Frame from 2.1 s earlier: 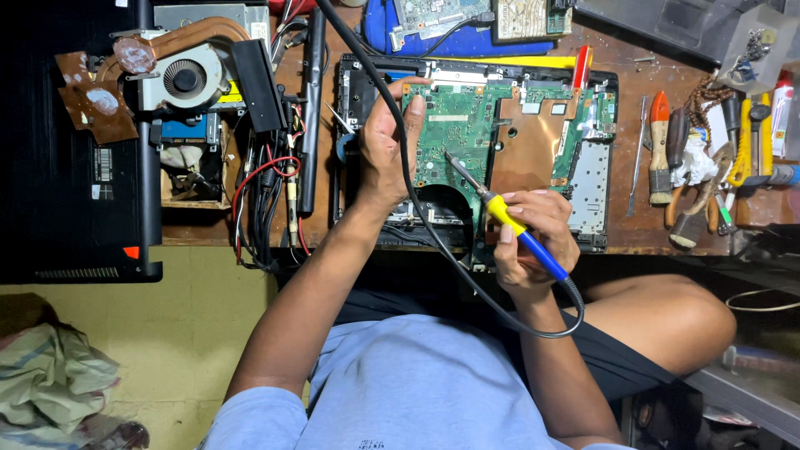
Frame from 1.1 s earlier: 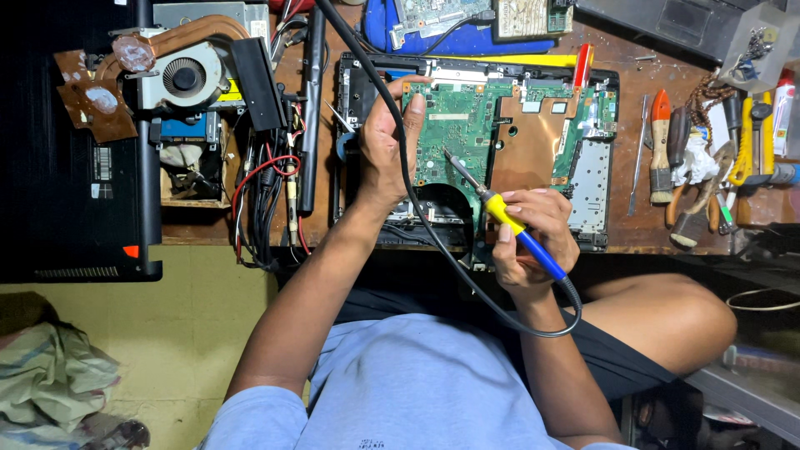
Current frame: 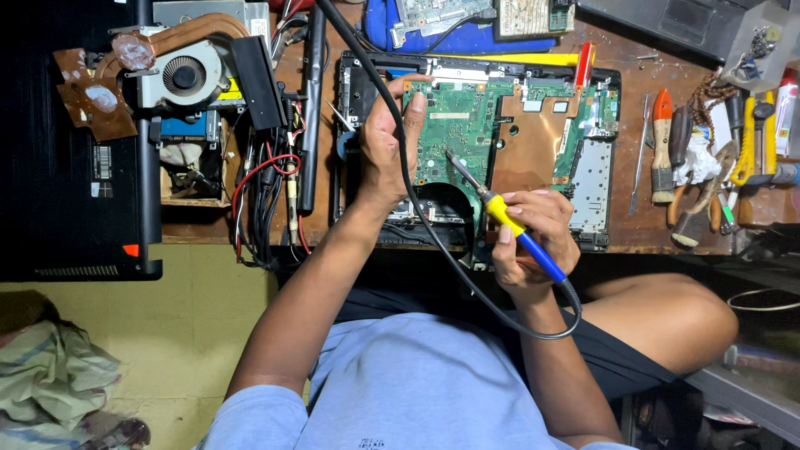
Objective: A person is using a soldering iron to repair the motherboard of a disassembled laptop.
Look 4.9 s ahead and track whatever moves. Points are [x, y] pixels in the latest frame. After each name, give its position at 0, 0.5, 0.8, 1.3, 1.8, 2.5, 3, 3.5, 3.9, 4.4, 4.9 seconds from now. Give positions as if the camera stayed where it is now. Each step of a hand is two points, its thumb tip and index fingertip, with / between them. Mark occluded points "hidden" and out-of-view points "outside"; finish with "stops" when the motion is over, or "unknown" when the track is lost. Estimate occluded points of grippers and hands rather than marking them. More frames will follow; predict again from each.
blue and yellow soldering iron: [504, 214] [501, 212] [505, 214] [546, 201] [526, 202] [514, 203] [511, 202] [510, 202] [511, 204] [510, 202] [494, 216]
right hand: [506, 223]/[512, 215] [506, 221]/[511, 213] [507, 225]/[513, 215] [561, 231]/[563, 207] [541, 212]/[552, 211] [527, 214]/[537, 213] [527, 214]/[535, 213] [523, 214]/[533, 213] [524, 215]/[532, 214] [525, 213]/[533, 212] [497, 229]/[511, 232]

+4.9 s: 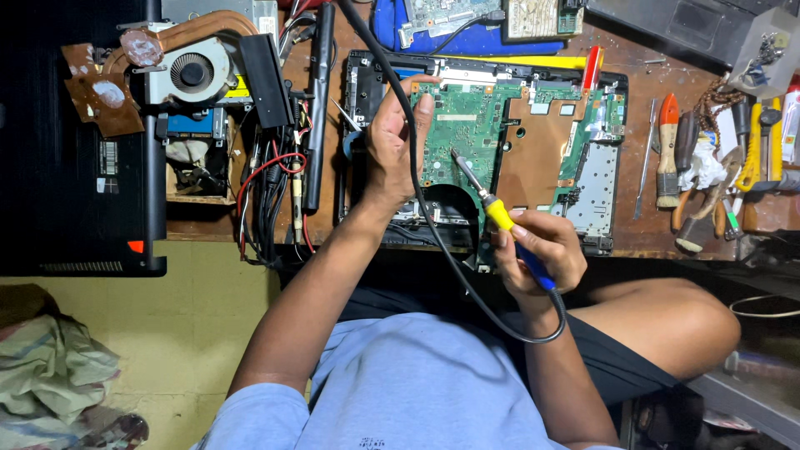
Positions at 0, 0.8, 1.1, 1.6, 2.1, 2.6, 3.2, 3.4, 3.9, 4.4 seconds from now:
blue and yellow soldering iron: [501, 217] [511, 221] [500, 223] [479, 231] [473, 230] [489, 229] outside outside [516, 227] [491, 232]
right hand: [504, 230]/[519, 234] [514, 235]/[527, 235] [493, 247]/[502, 244] [475, 259]/[474, 252] [470, 260]/[467, 250] [475, 261]/[478, 251] outside outside [507, 244]/[531, 234] [485, 250]/[497, 244]

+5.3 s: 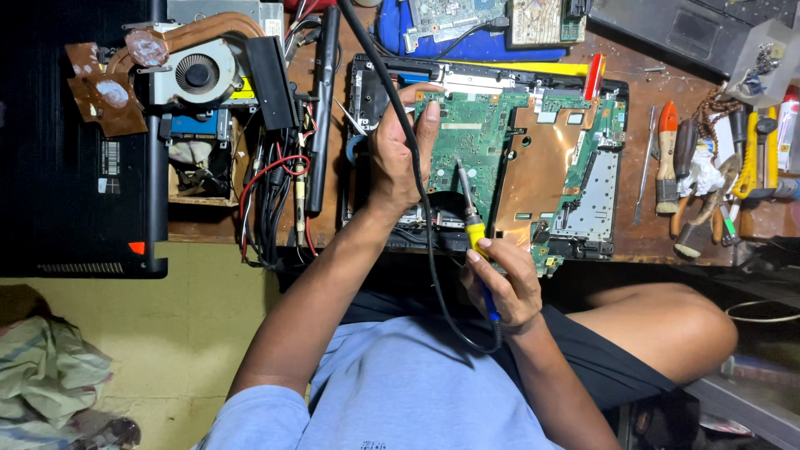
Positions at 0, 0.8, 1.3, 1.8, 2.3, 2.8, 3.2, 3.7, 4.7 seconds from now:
right hand: [471, 257]/[470, 255] [454, 258]/[459, 253] stops

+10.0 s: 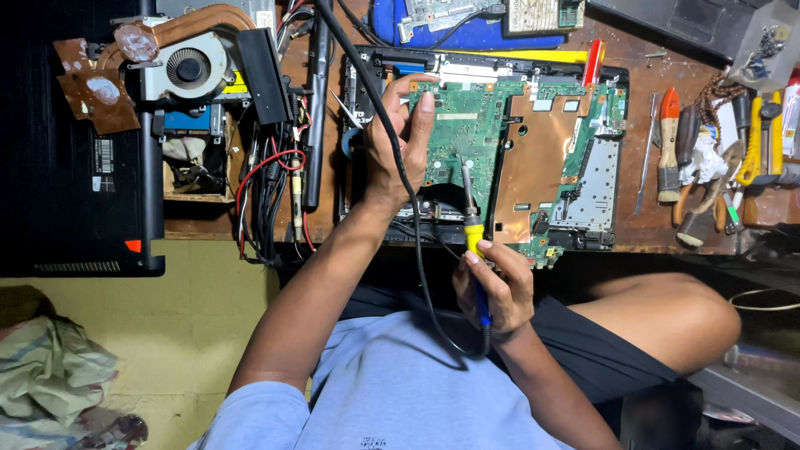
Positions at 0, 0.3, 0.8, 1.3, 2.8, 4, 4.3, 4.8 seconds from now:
blue and yellow soldering iron: [475, 240] [486, 229] outside [538, 10] [555, 199] [557, 188] stops
left hand: [429, 99]/[435, 87] [429, 99]/[436, 88] [428, 94]/[424, 88] [428, 97]/[432, 86] [446, 116]/[433, 84] [368, 149]/[435, 82] stops
right hand: [465, 259]/[471, 257] [476, 253]/[485, 248] outside [528, 47]/[535, 21] [529, 239]/[534, 212] [532, 227]/[536, 202] stops

